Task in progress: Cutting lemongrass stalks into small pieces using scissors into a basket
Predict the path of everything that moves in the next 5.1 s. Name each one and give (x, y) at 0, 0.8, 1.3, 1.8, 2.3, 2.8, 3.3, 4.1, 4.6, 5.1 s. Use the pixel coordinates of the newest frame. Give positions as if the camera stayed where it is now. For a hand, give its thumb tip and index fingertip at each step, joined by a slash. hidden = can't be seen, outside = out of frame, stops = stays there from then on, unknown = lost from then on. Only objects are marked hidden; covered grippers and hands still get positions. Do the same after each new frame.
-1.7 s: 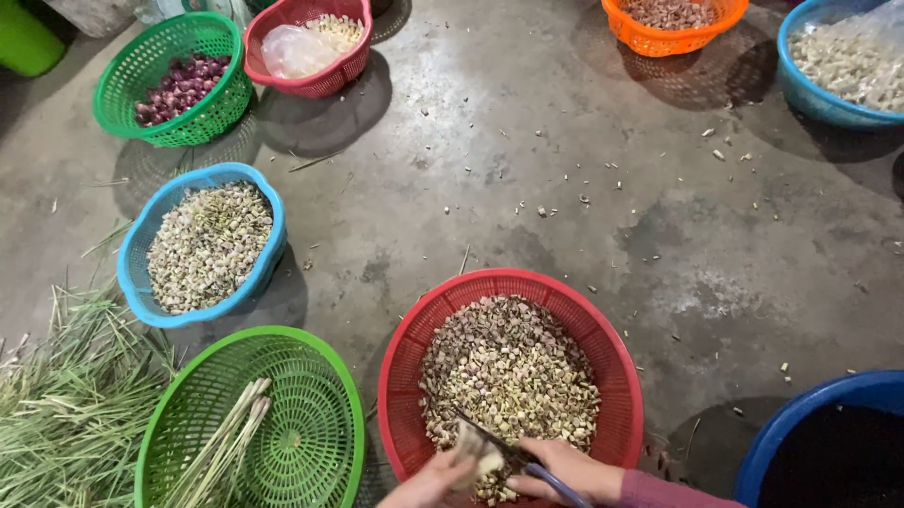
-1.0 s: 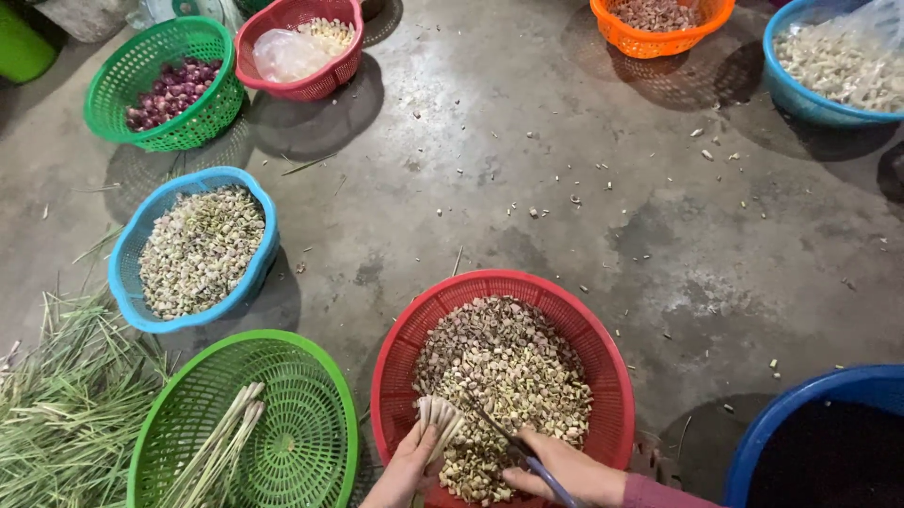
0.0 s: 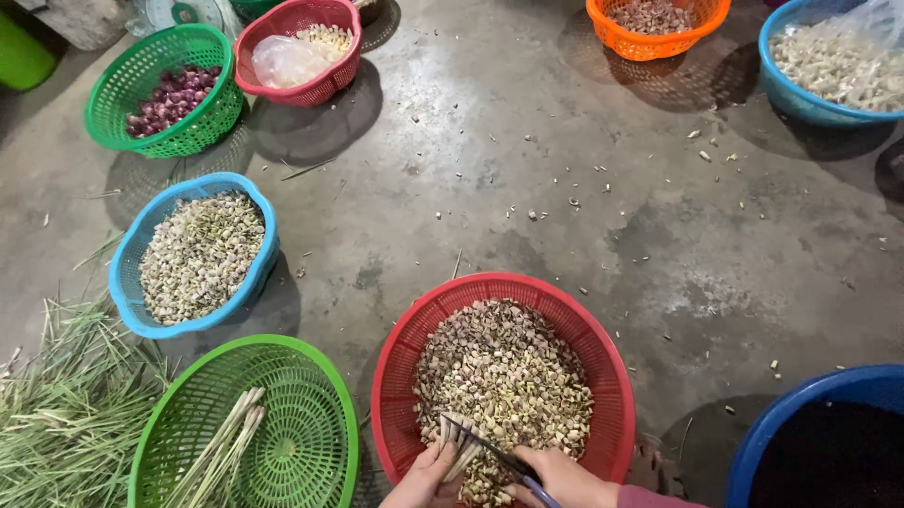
blue-handled scissors: (517, 466) (518, 470) (516, 464) (519, 485) (532, 445) (511, 416) (509, 431) (615, 383) (583, 404) (566, 448)
bunch of lemongrass stalks: (456, 446) (466, 456) (476, 462) (483, 498) (442, 459) (496, 483) (489, 493) (342, 468) (350, 410) (435, 432)
left hand: (452, 448)/(466, 446) (461, 461)/(476, 459) (475, 463)/(486, 471) outside/(490, 501) (446, 459)/(459, 456) (498, 501)/(493, 476) outside/(512, 480) (336, 478)/(345, 473) (350, 423)/(358, 407) (430, 452)/(435, 430)
right hand: (514, 492)/(514, 479) (530, 494)/(524, 485) (519, 487)/(520, 476) outside/(527, 491) (515, 459)/(528, 457) (489, 459)/(499, 435) (492, 473)/(498, 435) (612, 423)/(621, 378) (581, 458)/(585, 395) (552, 470)/(562, 460)

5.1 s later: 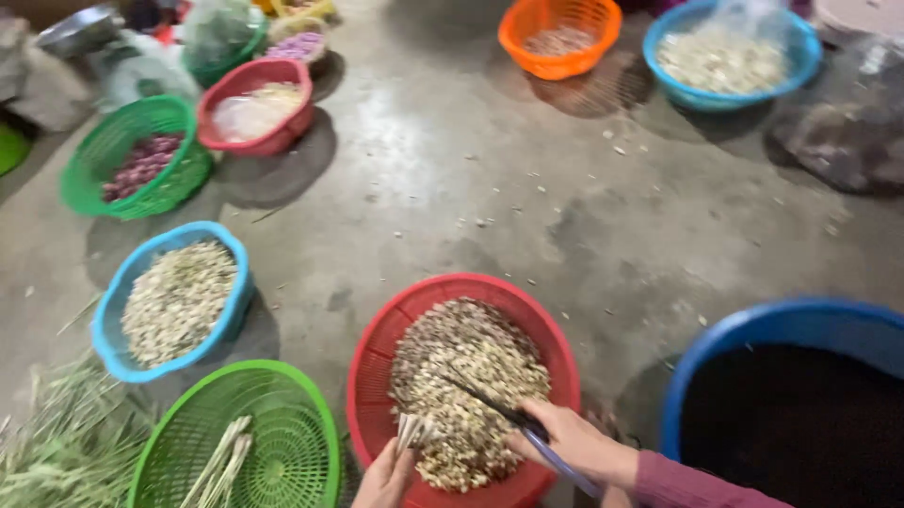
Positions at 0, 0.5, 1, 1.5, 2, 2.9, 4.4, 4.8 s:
blue-handled scissors: (523, 421) (474, 452) (469, 439) (475, 448) (478, 454) (469, 438) (468, 405) (485, 399)
bunch of lemongrass stalks: (411, 437) (421, 441) (421, 430) (427, 447) (423, 454) (420, 438) (463, 464) (432, 435)
left hand: (407, 457)/(411, 436) (415, 456)/(423, 433) (413, 443)/(433, 447) (441, 470)/(444, 467) (433, 482)/(436, 484) (421, 468)/(414, 473) (463, 481)/(467, 452) (426, 458)/(435, 442)
right hand: (511, 442)/(521, 433) (486, 470)/(476, 446) (472, 462)/(467, 438) (472, 468)/(473, 450) (474, 474)/(479, 460) (461, 453)/(477, 450) (451, 438)/(454, 414) (465, 415)/(478, 414)

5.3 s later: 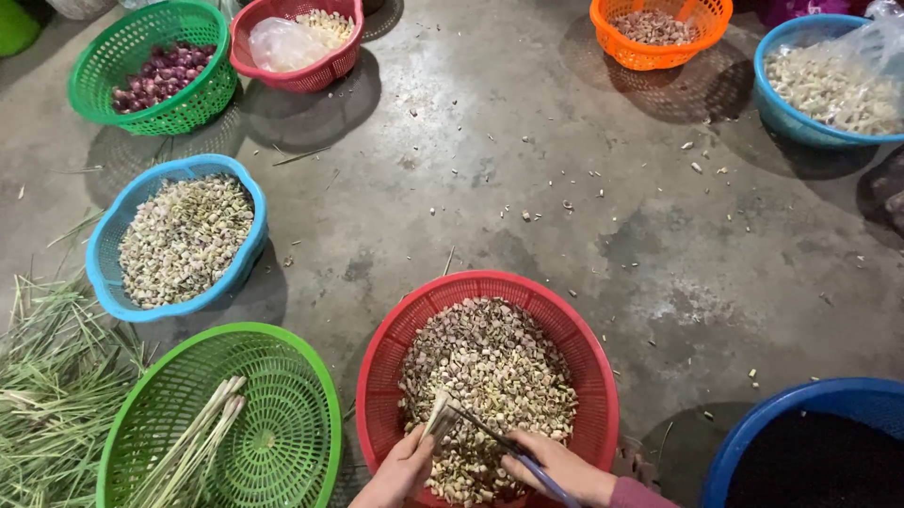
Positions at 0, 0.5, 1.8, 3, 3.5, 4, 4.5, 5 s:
bunch of lemongrass stalks: (438, 422) (458, 435) (469, 448) (449, 433) (465, 440) (452, 442) (465, 440) (440, 409)
left hand: (432, 443)/(443, 436) (450, 451)/(464, 451) (461, 459)/(449, 476) (445, 431)/(440, 454) (458, 443)/(445, 461) (444, 444)/(430, 459) (457, 446)/(444, 464) (439, 412)/(438, 434)
right hand: (507, 463)/(507, 452) (504, 473)/(511, 467) (493, 465)/(506, 459) (493, 465)/(510, 462) (488, 459)/(499, 459) (507, 470)/(514, 463) (498, 454)/(510, 454) (495, 457)/(507, 453)

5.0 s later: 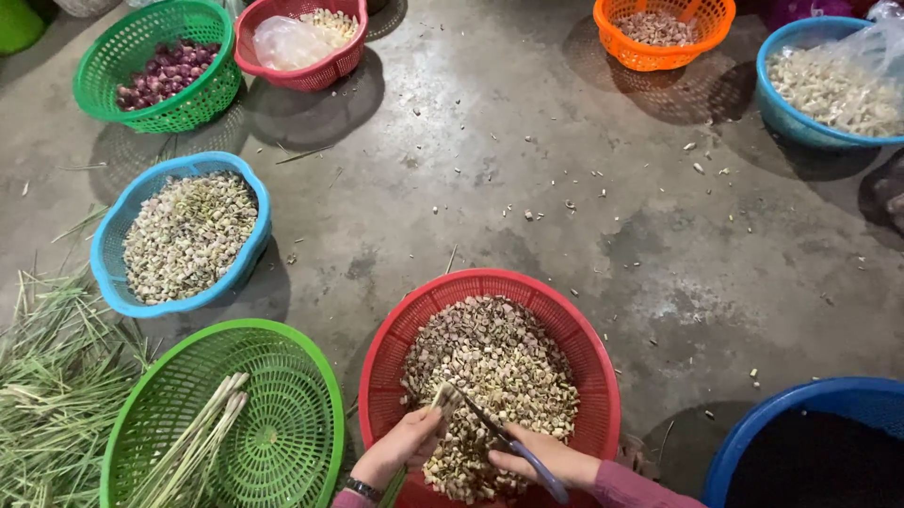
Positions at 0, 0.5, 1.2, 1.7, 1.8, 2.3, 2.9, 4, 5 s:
blue-handled scissors: (506, 437) (505, 445) (502, 448) (503, 415) (503, 414) (516, 410) (501, 437) stops
bunch of lemongrass stalks: (441, 408) (453, 434) (458, 445) (483, 450) (481, 456) (474, 427) (457, 426) stops
left hand: (440, 411)/(439, 433) (453, 426)/(442, 448) (458, 437)/(442, 458) (482, 441)/(480, 474) (485, 448)/(488, 470) (464, 441)/(468, 447) (446, 439)/(457, 439) (447, 434)/(452, 446) (456, 431)/(461, 444)
right hand: (495, 456)/(507, 451) (491, 460)/(507, 461) (492, 467)/(507, 462) (490, 455)/(486, 423) (490, 457)/(485, 424) (495, 427)/(499, 410) (493, 450)/(497, 449) (509, 460)/(508, 453) (492, 461)/(502, 462)

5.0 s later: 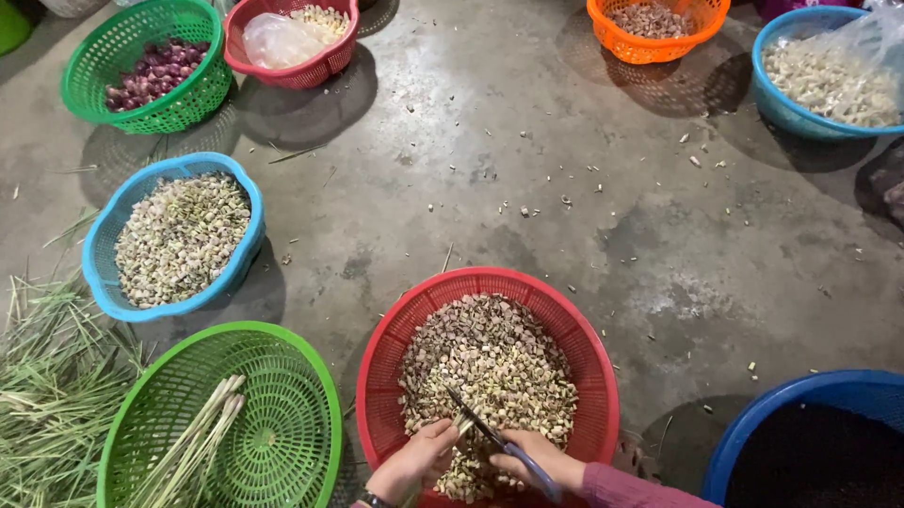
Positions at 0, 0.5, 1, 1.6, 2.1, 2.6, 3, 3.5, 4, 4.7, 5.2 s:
blue-handled scissors: (500, 442) (503, 440) (513, 382) (477, 321) (526, 387) (511, 410) (521, 420) (522, 410) (507, 410) (518, 415) (506, 409)
bunch of lemongrass stalks: (458, 429) (473, 444) (446, 393) (449, 383) (445, 381) (472, 408) (470, 411) (470, 405) (470, 409) (452, 394) (451, 428)
left hand: (456, 431)/(461, 443) (467, 442)/(470, 453) (445, 397)/(453, 411) (459, 385)/(467, 382) (443, 400)/(451, 405) (467, 422)/(473, 427) (466, 420)/(462, 433) (464, 420)/(464, 429) (470, 411)/(465, 426) (453, 400)/(445, 414) (468, 406)/(461, 418)
right hand: (492, 460)/(502, 461) (494, 462)/(502, 460) (494, 410)/(502, 391) (462, 349)/(457, 326) (515, 393)/(516, 397) (507, 422)/(506, 424) (527, 441)/(528, 436) (512, 425)/(528, 429) (498, 420)/(517, 431) (513, 427)/(520, 440) (490, 421)/(508, 426)

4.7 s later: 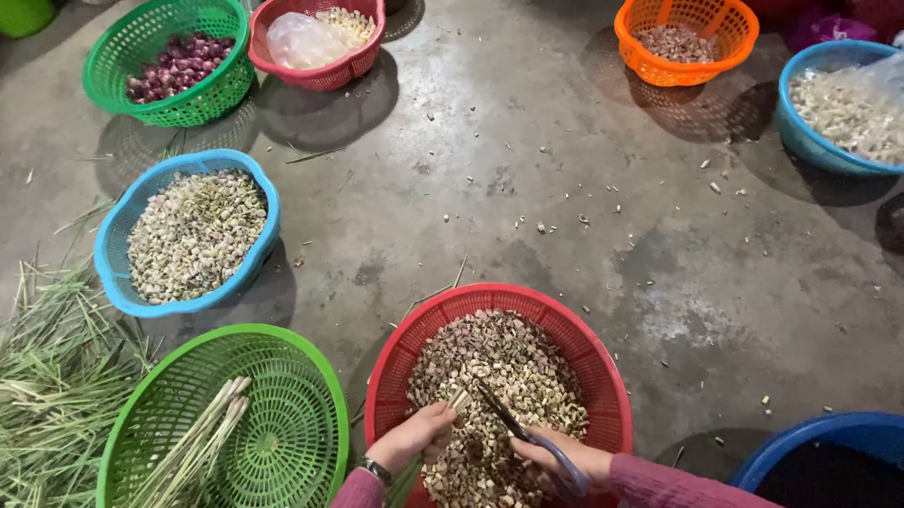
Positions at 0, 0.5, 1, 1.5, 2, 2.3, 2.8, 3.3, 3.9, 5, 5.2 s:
blue-handled scissors: (520, 432) (508, 425) (523, 446) (517, 437) (517, 439) (532, 435) (523, 426) (536, 413) (540, 426) (519, 423) (516, 426)
bunch of lemongrass stalks: (453, 406) (451, 441) (455, 440) (455, 420) (466, 427) (452, 413) (501, 468) (500, 471) (472, 449) (476, 463) (478, 471)
left hand: (454, 413)/(446, 426) (470, 419)/(462, 431) (471, 436)/(463, 442) (467, 424)/(457, 430) (475, 431)/(468, 437) (468, 421)/(465, 426) (505, 494)/(519, 476) (497, 493)/(509, 477) (472, 479)/(480, 447) (474, 485)/(478, 470) (477, 490)/(482, 485)
right hand: (514, 444)/(520, 457) (491, 437)/(509, 442) (524, 465)/(532, 465) (502, 451)/(513, 453) (506, 456)/(521, 455) (522, 454)/(533, 452) (507, 471)/(504, 427) (516, 446)/(516, 414) (524, 452)/(526, 424) (508, 450)/(504, 407) (513, 448)/(505, 412)

